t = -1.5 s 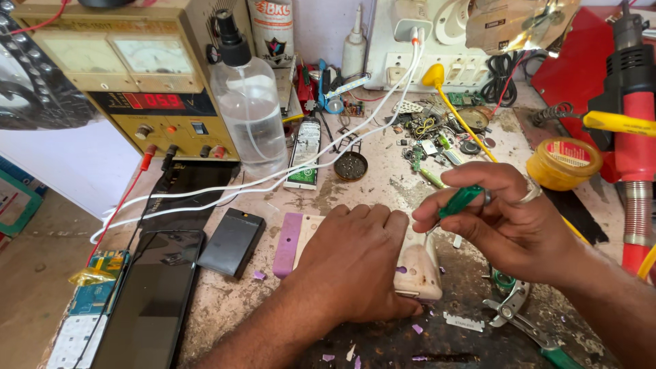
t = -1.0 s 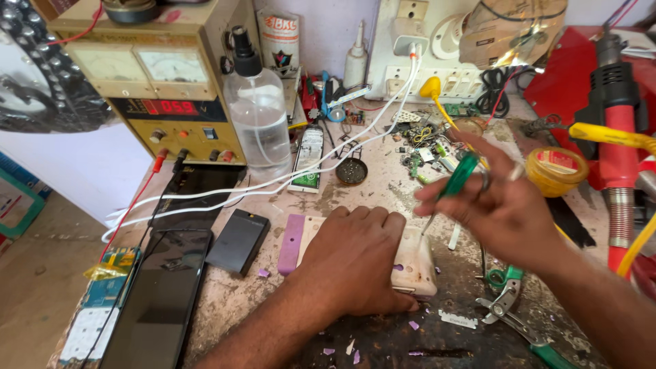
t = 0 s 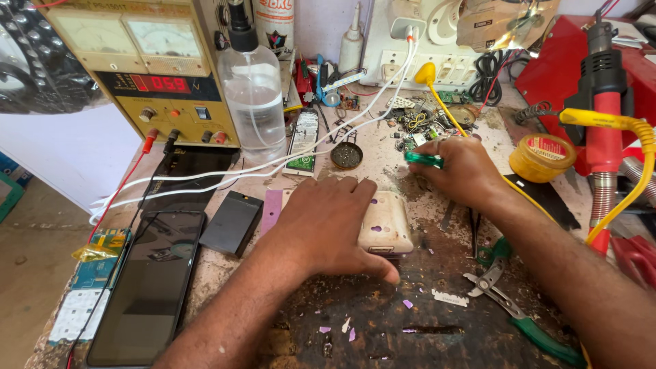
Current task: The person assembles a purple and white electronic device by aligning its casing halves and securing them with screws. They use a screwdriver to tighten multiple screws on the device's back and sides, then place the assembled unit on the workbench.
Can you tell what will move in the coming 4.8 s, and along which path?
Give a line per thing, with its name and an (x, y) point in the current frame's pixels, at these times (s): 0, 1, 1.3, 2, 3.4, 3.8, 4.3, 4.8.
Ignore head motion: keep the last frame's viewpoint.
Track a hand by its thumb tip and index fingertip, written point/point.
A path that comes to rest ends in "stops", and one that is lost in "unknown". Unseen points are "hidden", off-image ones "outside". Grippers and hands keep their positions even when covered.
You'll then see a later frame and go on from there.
purple and white electronic device: (367, 220) (364, 217) (363, 219) (372, 221) (354, 221) (368, 220) stops
green-handled screwdriver: (423, 160) (428, 211) (423, 214) (472, 193) (445, 200) (462, 201) (466, 214) (466, 212)
left hand: (391, 284)/(363, 198) (378, 271)/(354, 197) (377, 272)/(353, 197) (388, 278)/(367, 198) (349, 267)/(349, 195) (379, 270)/(363, 195) (383, 270)/(363, 192) (384, 271)/(359, 198)
right hand: (412, 169)/(413, 155) (404, 221)/(401, 229) (403, 228)/(400, 232) (466, 211)/(499, 151) (441, 215)/(421, 166) (467, 210)/(442, 154) (475, 227)/(443, 173) (472, 225)/(442, 174)

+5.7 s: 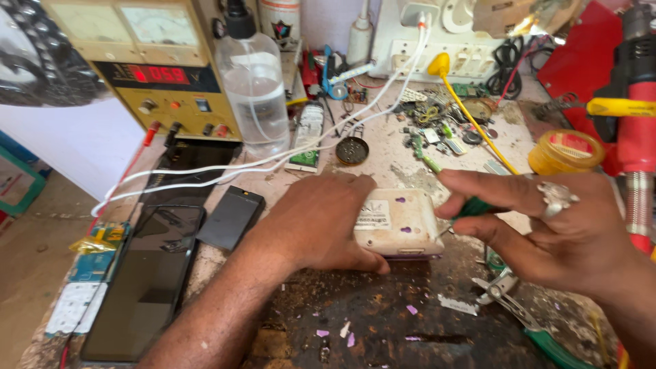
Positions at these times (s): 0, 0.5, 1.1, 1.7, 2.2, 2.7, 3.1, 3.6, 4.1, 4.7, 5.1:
purple and white electronic device: (371, 219) (372, 218) (388, 252) (411, 249) (413, 247) (412, 245) (411, 245) (413, 245) (416, 247) (423, 254) (424, 256)
green-handled screwdriver: (469, 208) (546, 152) (382, 166) (386, 185) (388, 187) (411, 146) (388, 157) (372, 164) (387, 167) (383, 183) (384, 176)
left hand: (380, 271)/(361, 193) (384, 271)/(354, 197) (339, 317)/(343, 212) (350, 281)/(350, 212) (359, 238)/(358, 212) (366, 237)/(370, 204) (372, 235)/(379, 215) (372, 235)/(370, 212) (373, 238)/(372, 215) (382, 246)/(379, 222) (383, 243)/(380, 224)
right hand: (471, 220)/(450, 170) (475, 176)/(453, 160) (372, 178)/(372, 172) (367, 205)/(365, 212) (371, 206)/(363, 205) (416, 147)/(416, 108) (390, 166)/(390, 113) (373, 183)/(367, 123) (380, 181)/(361, 128) (381, 190)/(357, 138) (385, 200)/(362, 152)

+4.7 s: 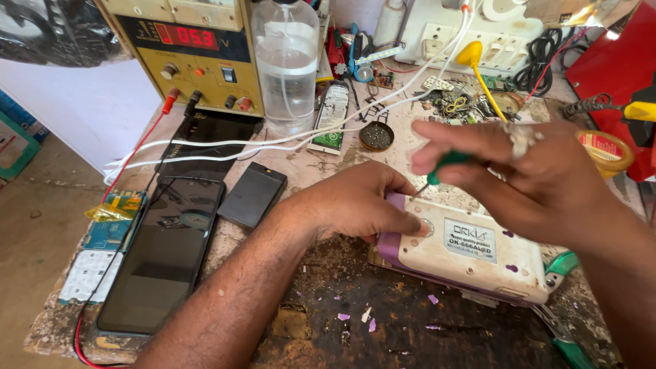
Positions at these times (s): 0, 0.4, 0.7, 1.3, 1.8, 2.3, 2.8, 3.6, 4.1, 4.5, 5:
purple and white electronic device: (463, 245) (464, 247) (465, 246) (467, 245) (468, 246) (473, 244) (478, 246) (443, 92) (462, 140) (465, 193) (448, 204)
green-handled screwdriver: (443, 167) (446, 160) (450, 160) (452, 166) (448, 159) (450, 156) (462, 154) (500, 139) (522, 246) (529, 264) (439, 193)
left hand: (422, 234)/(414, 210) (424, 231)/(415, 212) (426, 231)/(417, 211) (427, 231)/(421, 215) (429, 232)/(421, 215) (414, 286)/(431, 186) (416, 278)/(416, 219) (385, 162)/(377, 98) (415, 194)/(401, 133) (424, 233)/(414, 165) (409, 248)/(412, 164)
right hand: (437, 175)/(422, 118) (442, 186)/(425, 133) (449, 184)/(433, 125) (453, 175)/(430, 142) (437, 193)/(434, 127) (434, 188)/(440, 125) (441, 185)/(448, 113) (485, 159)/(487, 141) (513, 266)/(499, 243) (520, 278)/(504, 262) (415, 208)/(417, 201)

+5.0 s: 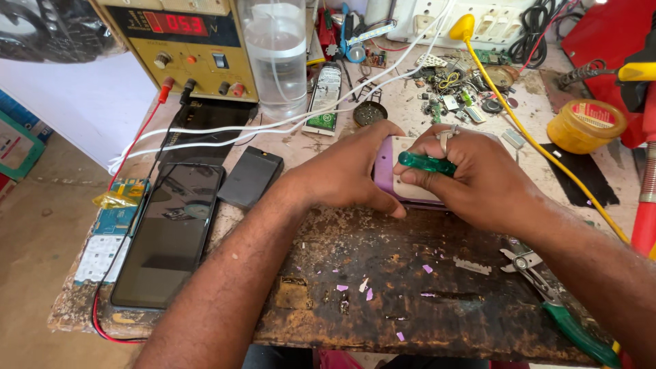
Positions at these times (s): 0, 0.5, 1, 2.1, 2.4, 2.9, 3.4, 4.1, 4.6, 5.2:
purple and white electronic device: (436, 174) (431, 175) (437, 178) (441, 177) (439, 180) (443, 180) (441, 181) (438, 182) (444, 176) (459, 168)
green-handled screwdriver: (425, 163) (424, 173) (445, 143) (415, 146) (421, 137) (435, 138) (429, 140) (428, 146) (426, 146) outside
left hand: (399, 218)/(400, 138) (394, 218)/(392, 131) (394, 217)/(396, 140) (395, 219)/(396, 131) (400, 205)/(402, 134) (408, 210)/(402, 135) (410, 210)/(413, 130) (412, 212)/(397, 141) (417, 212)/(397, 139) (422, 210)/(412, 136)
right hand: (403, 179)/(406, 172) (410, 189)/(404, 175) (439, 160)/(469, 91) (418, 155)/(393, 98) (408, 166)/(397, 95) (417, 153)/(404, 91) (417, 161)/(405, 97) (430, 165)/(421, 102) (415, 173)/(430, 118) (594, 30)/outside

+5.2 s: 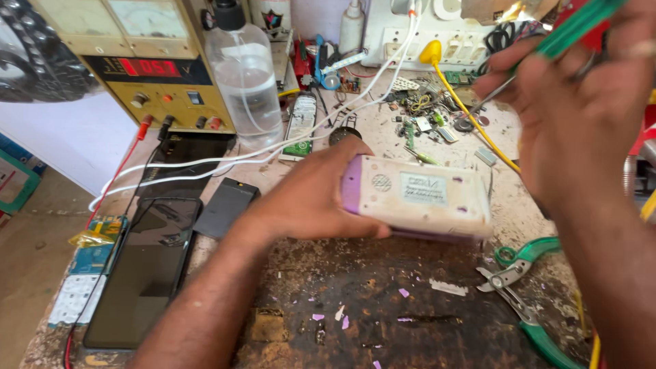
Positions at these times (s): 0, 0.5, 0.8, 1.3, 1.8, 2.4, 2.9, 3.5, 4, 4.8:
purple and white electronic device: (415, 197) (345, 73) (352, 77) (359, 91) (409, 130) (411, 157) (407, 177) (425, 180) (418, 191) (418, 191)
green-handled screwdriver: (559, 41) (438, 155) (472, 143) (467, 147) (529, 195) (543, 208) stops
black tweezers: hidden (496, 223) (496, 223) (496, 223) (496, 223) (496, 223) (506, 200) (527, 245) (533, 248) (531, 262)
silver razor blade: (449, 288) (449, 288) (449, 288) (449, 288) (449, 288) (449, 288) (449, 288) (449, 288) (460, 292) (465, 272)
lime-green pen-shaped tool: (422, 157) (429, 162) (450, 136) (497, 210) stops
left hand: (381, 240)/(371, 166) (299, 133)/(296, 72) (304, 131)/(295, 78) (338, 137)/(303, 87) (385, 182)/(343, 122) (388, 204)/(351, 136) (388, 215)/(353, 152) (412, 224)/(374, 148) (449, 296)/(449, 297) (465, 294)/(455, 281)
right hand: (509, 73)/(555, 15) (434, 178)/(440, 161) (463, 166)/(474, 140) (480, 178)/(470, 142) (528, 236)/(530, 212) (573, 277)/(569, 252) (508, 208)/(503, 191) (536, 266)/(545, 252) (539, 267)/(545, 253) (536, 285)/(544, 269)

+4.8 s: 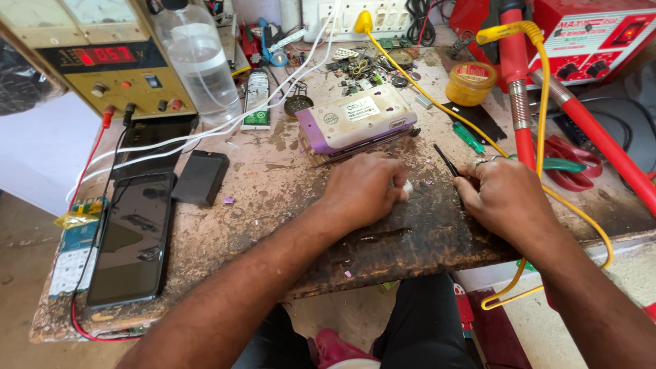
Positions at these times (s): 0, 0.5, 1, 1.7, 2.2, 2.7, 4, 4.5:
black tweezers: (451, 166) (443, 177) (443, 178) (454, 176) (423, 196) (455, 195) (310, 219) (258, 188)
silver razor blade: (407, 189) (400, 157) stops
left hand: (403, 195)/(394, 188) (292, 152)/(288, 150) (292, 159)/(287, 156) (405, 176)/(402, 178) (400, 155)/(415, 149) (320, 172)/(326, 163) (224, 170)/(230, 157) (187, 227)/(185, 192)
right hand: (457, 182)/(463, 172) (456, 195)/(458, 182) (457, 195)/(457, 180) (463, 192)/(469, 178) (436, 215)/(435, 203) (464, 213)/(468, 200) (331, 232)/(327, 220) (275, 196)/(272, 185)

